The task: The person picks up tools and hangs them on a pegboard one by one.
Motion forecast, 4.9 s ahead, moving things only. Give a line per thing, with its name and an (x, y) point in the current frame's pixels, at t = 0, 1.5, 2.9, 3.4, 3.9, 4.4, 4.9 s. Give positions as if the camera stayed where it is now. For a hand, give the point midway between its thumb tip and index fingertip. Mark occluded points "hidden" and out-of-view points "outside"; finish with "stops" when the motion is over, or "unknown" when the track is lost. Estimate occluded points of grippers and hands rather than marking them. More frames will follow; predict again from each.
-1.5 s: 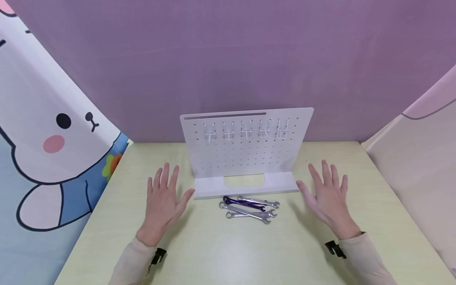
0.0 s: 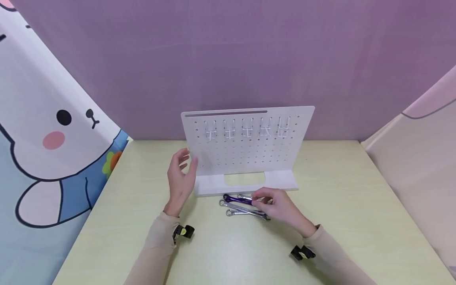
large silver combination wrench: (245, 210) (243, 209) (240, 202) (237, 199) (233, 193) (228, 187) (226, 179)
right hand: (250, 203) (238, 212) (236, 207) (233, 202) (229, 195) (225, 187) (223, 179)

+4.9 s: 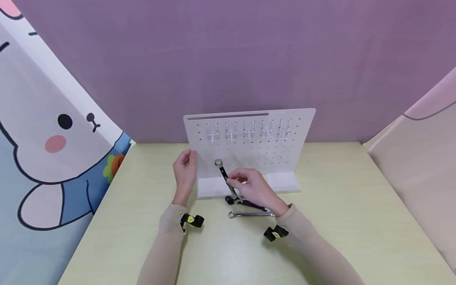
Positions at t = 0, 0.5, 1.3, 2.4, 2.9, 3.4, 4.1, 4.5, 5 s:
large silver combination wrench: (228, 181) (225, 177) (222, 169) (220, 163) (220, 162) (219, 158) (216, 154) stops
right hand: (225, 181) (222, 175) (220, 168) (218, 161) (218, 158) (217, 155) stops

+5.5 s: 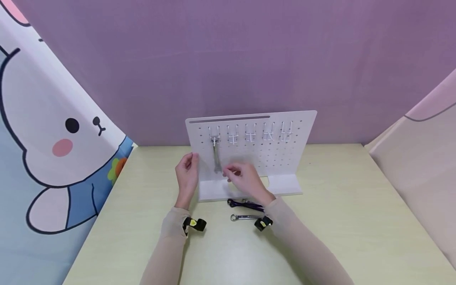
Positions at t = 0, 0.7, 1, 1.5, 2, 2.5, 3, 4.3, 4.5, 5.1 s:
medium silver combination wrench: (253, 218) (253, 218) (253, 218) (254, 218) (255, 219) (253, 215) (251, 204) (245, 175) (243, 171) (241, 167)
right hand: (222, 171) (242, 213) (250, 218) (251, 220) (251, 219) (250, 216) (245, 205) (241, 172) (239, 167) (237, 162)

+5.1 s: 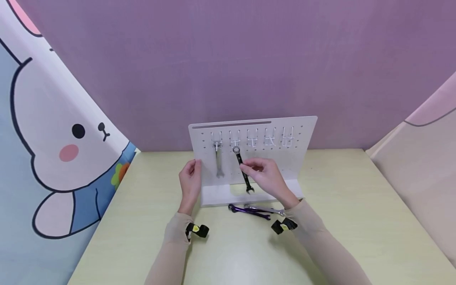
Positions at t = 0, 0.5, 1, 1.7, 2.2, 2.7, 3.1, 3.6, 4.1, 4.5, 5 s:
medium silver combination wrench: (243, 170) (242, 168) (240, 166) (238, 164) (236, 162) stops
right hand: (239, 166) (238, 164) (238, 162) (236, 160) (235, 159) (235, 159) (235, 159) (236, 161) (239, 168) (241, 190) (253, 208)

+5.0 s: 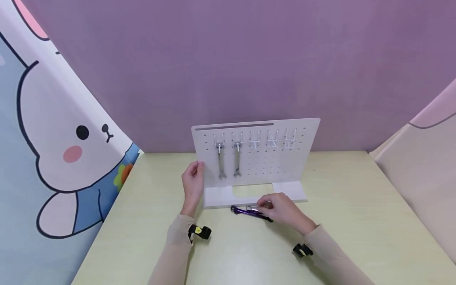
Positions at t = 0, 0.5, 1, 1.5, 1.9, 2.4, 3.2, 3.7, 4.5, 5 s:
small silver combination wrench: (261, 210) (266, 211) (267, 211) (267, 211) (266, 209) (266, 203) (263, 177) (261, 169) (258, 166) (257, 165)
right hand: (256, 210) (262, 213) (264, 214) (263, 214) (263, 212) (263, 205) (261, 177) (259, 170) (256, 165) (256, 164)

